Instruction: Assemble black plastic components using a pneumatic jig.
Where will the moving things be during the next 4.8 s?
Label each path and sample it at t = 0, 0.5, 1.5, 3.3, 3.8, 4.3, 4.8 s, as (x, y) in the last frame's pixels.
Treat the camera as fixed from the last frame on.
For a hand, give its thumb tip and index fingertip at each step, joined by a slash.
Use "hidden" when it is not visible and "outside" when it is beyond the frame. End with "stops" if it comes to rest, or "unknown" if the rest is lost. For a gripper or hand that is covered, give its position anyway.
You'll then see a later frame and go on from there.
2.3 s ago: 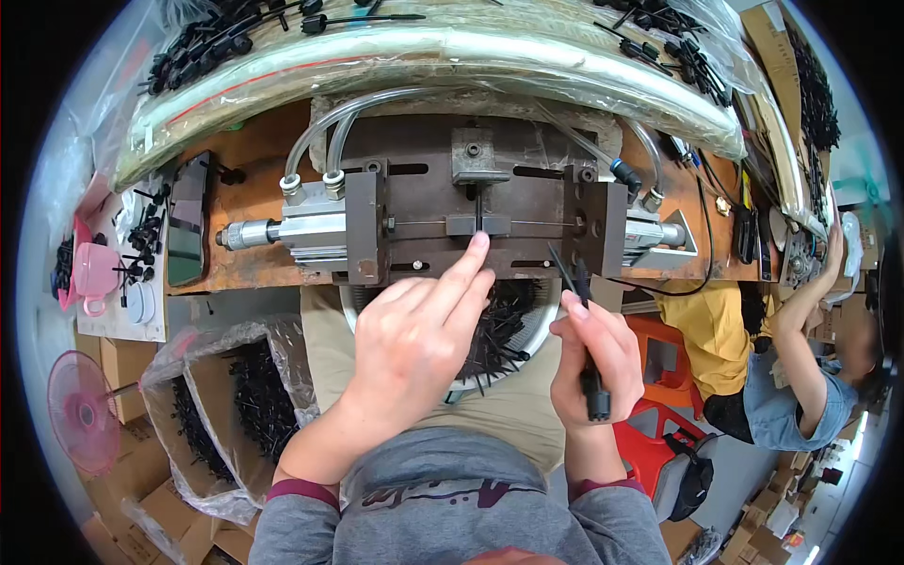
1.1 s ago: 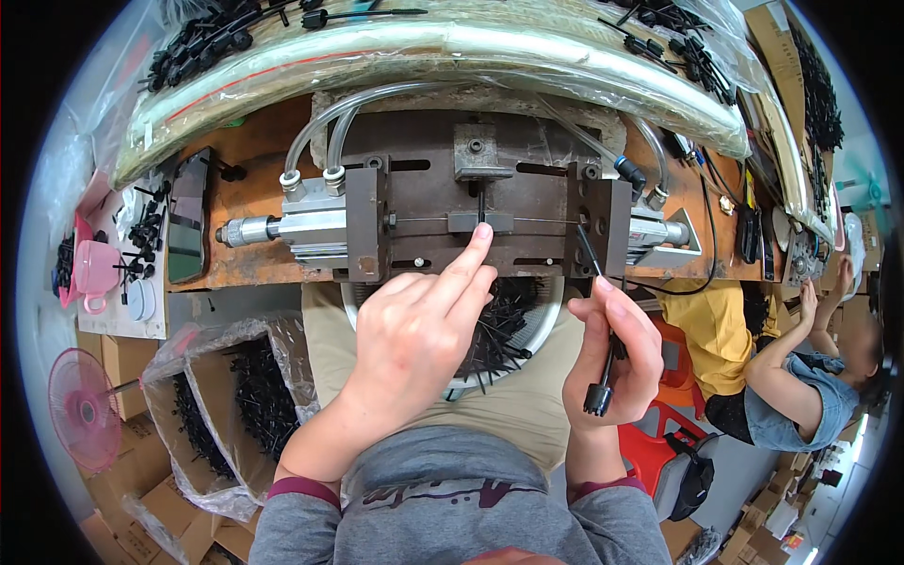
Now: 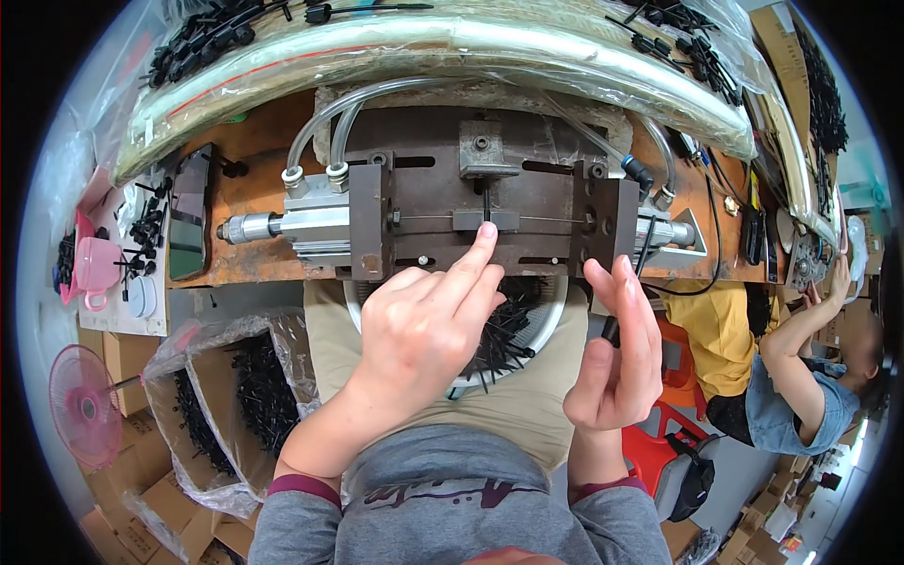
black plastic stem with cap: (633, 282) (552, 274) (478, 241) (501, 325) (501, 339) (503, 352) (504, 355)
left hand: (491, 301)/(488, 273) (489, 305)/(485, 279) (474, 413)/(472, 378) (473, 398)/(485, 370) (469, 411)/(479, 385) (469, 418)/(478, 391) (470, 419)/(478, 393)
right hand: (588, 322)/(622, 278) (528, 322)/(543, 294) (509, 53)/(518, 41) (536, 275)/(509, 280) (525, 283)/(501, 296) (516, 313)/(496, 320) (518, 320)/(498, 327)

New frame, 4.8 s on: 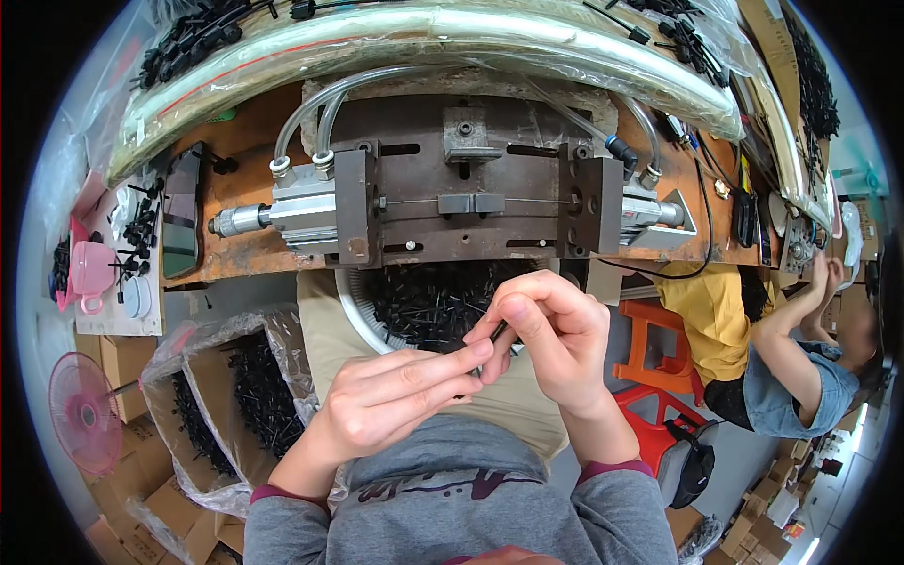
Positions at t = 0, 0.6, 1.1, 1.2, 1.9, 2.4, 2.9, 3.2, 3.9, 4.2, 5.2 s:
black plastic stem with cap: (493, 336) (494, 332) (468, 220) (473, 209) (473, 199) hidden hidden hidden hidden hidden hidden
black plastic stem with cap: hidden hidden hidden hidden hidden outside (473, 227) (473, 210) (475, 211) (472, 308) hidden
black plastic stem with cap: hidden hidden hidden hidden hidden hidden (571, 258) (586, 288) (547, 299) (519, 310) (471, 209)
black plastic stem with cap: hidden hidden hidden hidden hidden hidden hidden (619, 251) (588, 263) (556, 263) (605, 277)
left hand: (462, 404)/(469, 377) (461, 405)/(469, 378) (468, 312)/(468, 279) (469, 297)/(471, 268) (471, 279)/(475, 260) (504, 352)/(497, 299) (469, 320)/(471, 285) (466, 293)/(471, 266) (471, 292)/(476, 268) (462, 382)/(458, 349) (461, 292)/(467, 265)
right hand: (505, 301)/(486, 309) (523, 284)/(496, 294) (524, 298)/(517, 272) (535, 301)/(529, 277) outside outside (567, 221)/(534, 244) (598, 267)/(552, 276) (542, 276)/(541, 269) (507, 292)/(503, 269) (616, 280)/(563, 286)

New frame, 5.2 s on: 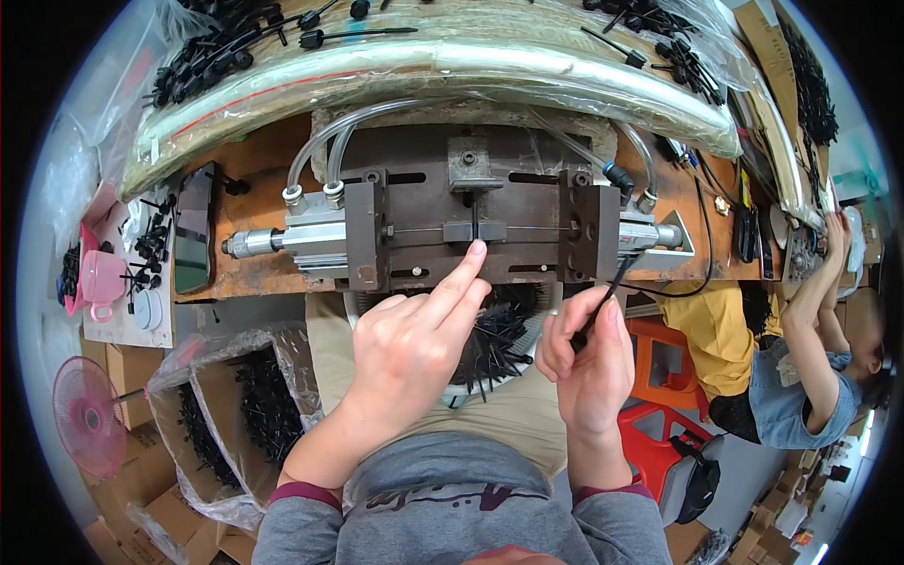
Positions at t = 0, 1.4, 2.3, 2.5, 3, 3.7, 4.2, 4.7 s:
black plastic stem with cap: (603, 301) (474, 231) (475, 229) (478, 272) (497, 355) (501, 376) hidden hidden
left hand: (466, 315)/(471, 290) (471, 311)/(471, 285) (475, 309)/(474, 281) (480, 354)/(474, 320) (473, 378)/(478, 399) (482, 411)/(488, 407) unknown
right hand: (613, 304)/(562, 310) (527, 329)/(518, 312) (538, 341)/(527, 329) (545, 340)/(536, 324) (506, 345)/(487, 336) (537, 346)/(493, 345) (562, 339)/(531, 329) (530, 352)/(517, 335)

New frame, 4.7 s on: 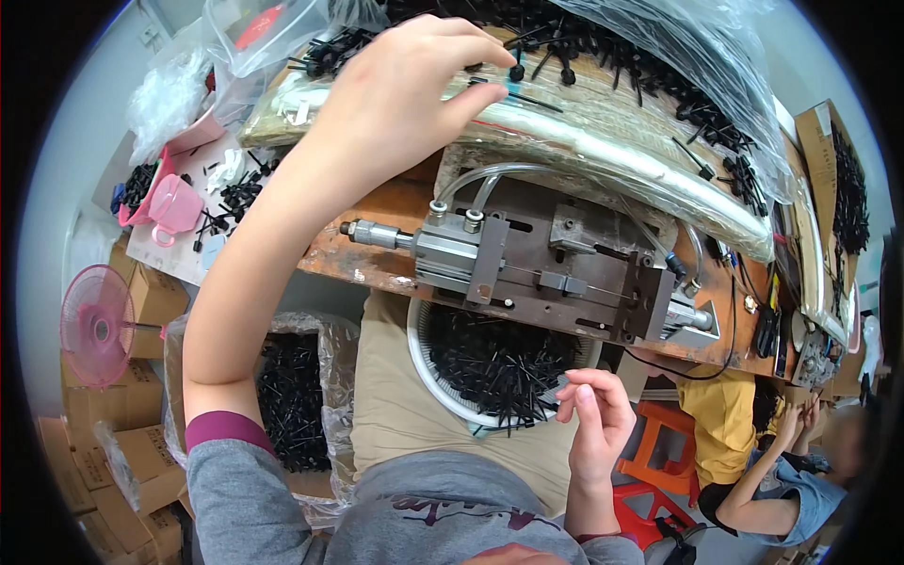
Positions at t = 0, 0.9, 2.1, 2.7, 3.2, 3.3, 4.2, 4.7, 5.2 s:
right hand: (578, 389)/(571, 372) (545, 424)/(542, 402) (515, 369)/(502, 333) (532, 423)/(528, 402) (520, 427)/(519, 408) (519, 425)/(518, 408) (499, 418)/(501, 417) (492, 419)/(494, 417) (493, 425)/(500, 418)

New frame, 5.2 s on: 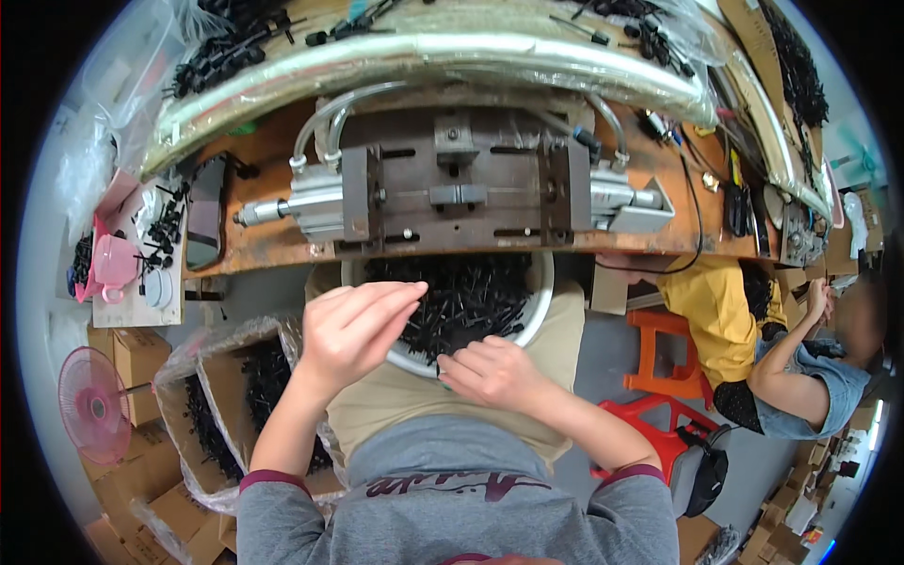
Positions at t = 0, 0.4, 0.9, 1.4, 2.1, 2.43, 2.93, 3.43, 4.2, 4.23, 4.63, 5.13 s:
heap of black plastic stems: hidden hidden outside outside outside outside outside (511, 1) outside stops
black plastic stem with cap: hidden hidden hidden hidden hidden hidden hidden hidden (457, 112) (455, 143) (461, 199) (460, 196)
black plastic stem with cap: hidden hidden hidden hidden hidden hidden hidden hidden (609, 32) (606, 39) (590, 155) (527, 200)
left hand: (409, 304)/(417, 288) (352, 246)/(364, 224) (358, 317)/(365, 298) (356, 333)/(362, 314) (349, 312)/(363, 294) (356, 101)/(355, 60) (451, 3)/outside (483, 11)/outside (457, 192)/(458, 142) (457, 237)/(457, 190) (464, 272)/(463, 244) (462, 271)/(461, 243)
right hand: (452, 371)/(456, 362) outside outside outside outside outside (521, 14)/outside (565, 29)/(573, 23) (604, 54)/(608, 40) (597, 66)/(606, 47) (553, 220)/(579, 179) (513, 269)/(522, 231)

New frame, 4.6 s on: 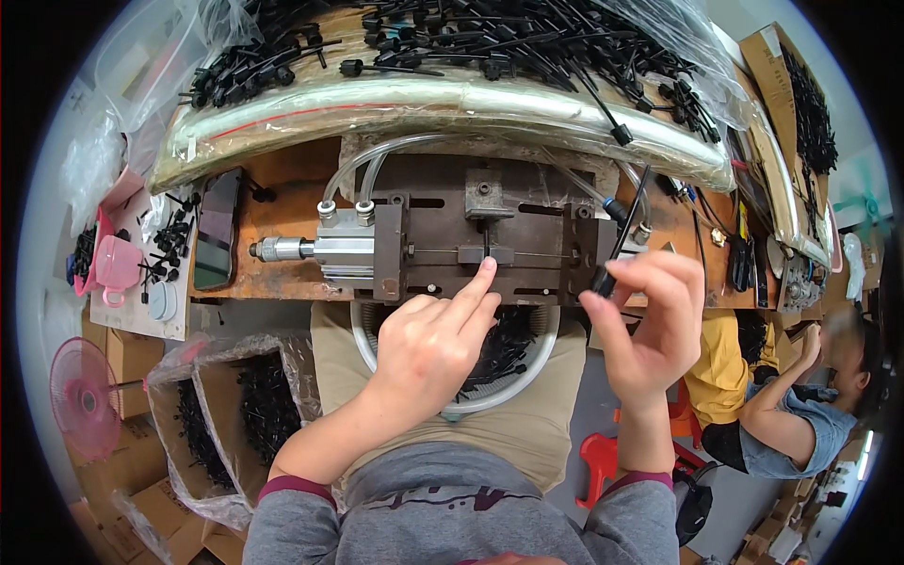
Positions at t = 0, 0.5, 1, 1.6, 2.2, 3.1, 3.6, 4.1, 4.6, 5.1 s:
black plastic stem with cap: (624, 237) (556, 271) (487, 260) (487, 257) hidden hidden hidden hidden hidden hidden
black plastic stem with cap: hidden hidden hidden (459, 28) (419, 191) (489, 260) (487, 254) (476, 269) hidden hidden
black plastic stem with cap: (605, 110) (605, 110) (605, 110) (605, 110) (583, 168) (587, 262) (572, 293) (492, 296) (489, 257) (486, 253)
black plastic stem with cap: hidden hidden hidden hidden hidden hidden hidden hidden (503, 18) (496, 51)
left hand: (483, 327)/(486, 301) (482, 326)/(484, 300) (429, 47)/(439, 30) (441, 25)/(441, 17) (388, 174)/(423, 126) (486, 330)/(490, 305) (478, 329)/(486, 303) (483, 362)/(488, 312) (488, 332)/(488, 311) (494, 337)/(492, 277)
right hand: (579, 294)/(613, 264) (534, 334)/(550, 304) (490, 335)/(492, 317) (488, 324)/(497, 299) (599, 165)/(600, 142) (645, 238)/(651, 228) (623, 248)/(625, 253) (541, 203)/(548, 190) (516, 11)/(519, 6) (558, 67)/(547, 62)

